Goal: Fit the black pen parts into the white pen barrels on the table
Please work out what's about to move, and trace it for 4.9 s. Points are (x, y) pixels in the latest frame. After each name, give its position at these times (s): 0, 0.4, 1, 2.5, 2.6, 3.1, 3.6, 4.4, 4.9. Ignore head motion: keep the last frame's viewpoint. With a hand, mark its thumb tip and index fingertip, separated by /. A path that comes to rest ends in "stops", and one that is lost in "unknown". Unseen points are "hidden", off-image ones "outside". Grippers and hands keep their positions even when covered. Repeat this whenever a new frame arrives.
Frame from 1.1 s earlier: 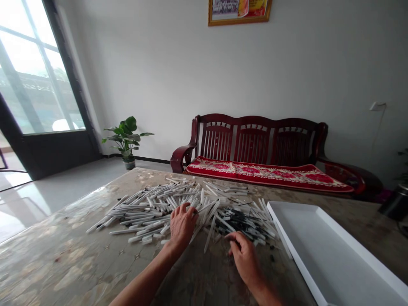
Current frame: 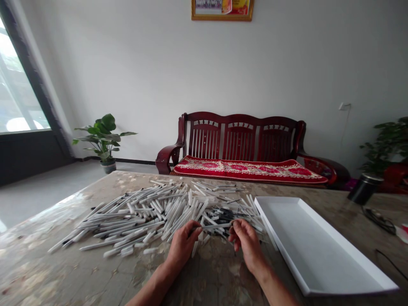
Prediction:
white pen barrel: (214, 226) (216, 228) (216, 227) (216, 226) (216, 226) (205, 224) (207, 225) (205, 229) (215, 229)
left hand: (201, 227)/(201, 231) (200, 230)/(201, 232) (201, 230)/(201, 232) (202, 228)/(200, 235) (202, 228)/(201, 235) (196, 224)/(196, 229) (198, 227)/(199, 230) (198, 228)/(200, 236) (206, 232)/(211, 224)
right hand: (234, 222)/(231, 226) (232, 224)/(232, 225) (233, 222)/(232, 231) (237, 223)/(234, 221) (236, 223)/(232, 223) (247, 219)/(244, 221) unknown

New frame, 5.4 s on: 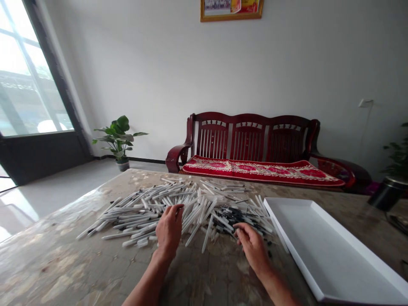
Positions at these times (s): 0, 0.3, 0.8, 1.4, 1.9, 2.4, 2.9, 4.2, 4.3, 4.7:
white pen barrel: hidden hidden hidden (225, 232) (225, 234) (220, 220) hidden hidden hidden hidden
left hand: (181, 209)/(183, 207) (184, 214)/(185, 214) (188, 220)/(185, 222) (214, 233)/(215, 235) (216, 235)/(216, 237) (205, 224)/(207, 223) (186, 217)/(186, 217) (214, 236)/(215, 240) stops
right hand: (237, 229)/(233, 228) (239, 228)/(234, 228) (238, 229)/(234, 229) (240, 226)/(240, 239) (236, 227)/(239, 241) (241, 225)/(237, 226) (239, 229)/(235, 230) (238, 226)/(237, 234) (237, 227)/(235, 230) (238, 227)/(236, 230)

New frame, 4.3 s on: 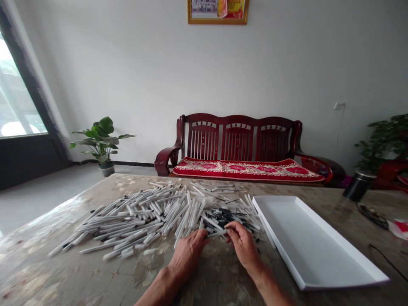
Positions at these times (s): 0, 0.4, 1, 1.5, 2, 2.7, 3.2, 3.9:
white pen barrel: (216, 234) (216, 234) (217, 233) (217, 233) (217, 232) (210, 230) (214, 230) (221, 223)
left hand: (204, 238)/(206, 243) (205, 238)/(205, 242) (205, 237)/(205, 241) (206, 238)/(206, 242) (205, 237)/(206, 242) (201, 233)/(201, 239) (205, 235)/(205, 239) (208, 238)/(210, 228)
right hand: (227, 227)/(225, 230) (227, 228)/(226, 231) (229, 225)/(226, 229) (228, 226)/(228, 233) (234, 223)/(230, 223) (246, 217)/(243, 223) (239, 220)/(234, 224) (236, 219)/(233, 221)

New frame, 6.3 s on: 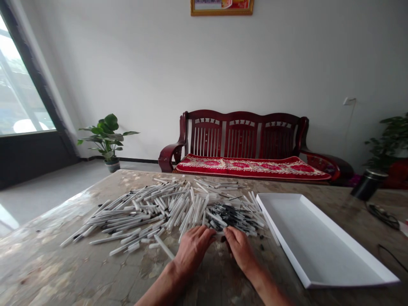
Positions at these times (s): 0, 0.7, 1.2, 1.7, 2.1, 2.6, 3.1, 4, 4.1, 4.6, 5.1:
white pen barrel: (218, 233) (218, 234) (218, 237) (212, 234) (199, 223) (209, 224) (212, 224) (211, 223) (211, 222) (212, 223) (207, 221)
left hand: (215, 238)/(214, 236) (214, 235)/(218, 239) (216, 241)/(217, 246) (206, 237)/(213, 240) (197, 211)/(196, 211) (198, 215)/(194, 215) (200, 216)/(194, 219) (201, 217)/(195, 220) (202, 217)/(195, 220) (202, 218)/(195, 220) (198, 217)/(193, 221)
right hand: (224, 227)/(224, 242) (223, 230)/(219, 235) (218, 239)/(220, 252) (226, 233)/(222, 235) (229, 227)/(224, 227) (222, 229)/(221, 241) (225, 226)/(222, 233) (226, 226)/(225, 224) (227, 224)/(224, 224) (226, 223)/(224, 232) (233, 221)/(230, 218)

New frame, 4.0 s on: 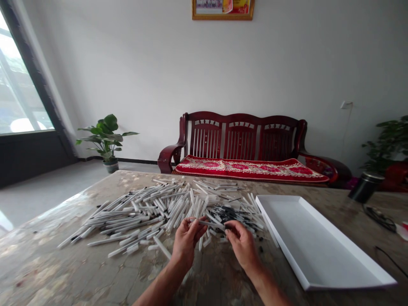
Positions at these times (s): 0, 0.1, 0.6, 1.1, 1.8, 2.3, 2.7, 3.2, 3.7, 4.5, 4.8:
white pen barrel: (210, 224) (210, 223) (211, 224) (206, 223) (173, 211) hidden hidden hidden hidden hidden hidden
white pen barrel: hidden hidden hidden hidden hidden hidden hidden hidden hidden (213, 231) (193, 220)
left hand: (201, 219)/(194, 222) (201, 219)/(195, 222) (202, 219)/(195, 222) (197, 219)/(192, 222) (173, 209)/(169, 213) (175, 209)/(172, 207) (142, 215)/(145, 211) (142, 224)/(146, 220) (155, 213)/(156, 213) (204, 232)/(209, 231) (191, 212)/(188, 205)
right hand: (225, 228)/(224, 225) (227, 225)/(224, 226) (226, 225)/(223, 234) (233, 223)/(229, 220) (249, 216)/(247, 217) (226, 249)/(225, 249) (229, 247)/(222, 249) (228, 240)/(222, 242) (226, 235)/(220, 235) (223, 233)/(218, 234) (225, 231)/(220, 227)

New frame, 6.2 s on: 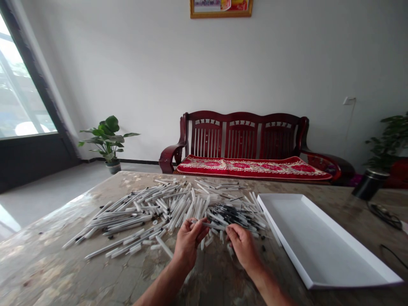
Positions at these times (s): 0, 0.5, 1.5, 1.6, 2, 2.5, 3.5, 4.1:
white pen barrel: (212, 225) (212, 225) (209, 223) (210, 223) (206, 221) (184, 212) hidden hidden
left hand: (204, 221)/(195, 223) (204, 220)/(195, 223) (195, 220)/(192, 223) (196, 220)/(193, 223) (197, 218)/(191, 222) (186, 212)/(179, 214) (156, 231)/(158, 226) (156, 231)/(156, 228)
right hand: (227, 227)/(223, 233) (227, 227)/(225, 228) (233, 228)/(228, 225) (233, 228)/(228, 223) (233, 224)/(231, 226) (248, 219)/(248, 217) (222, 248)/(215, 251) (217, 253)/(213, 258)

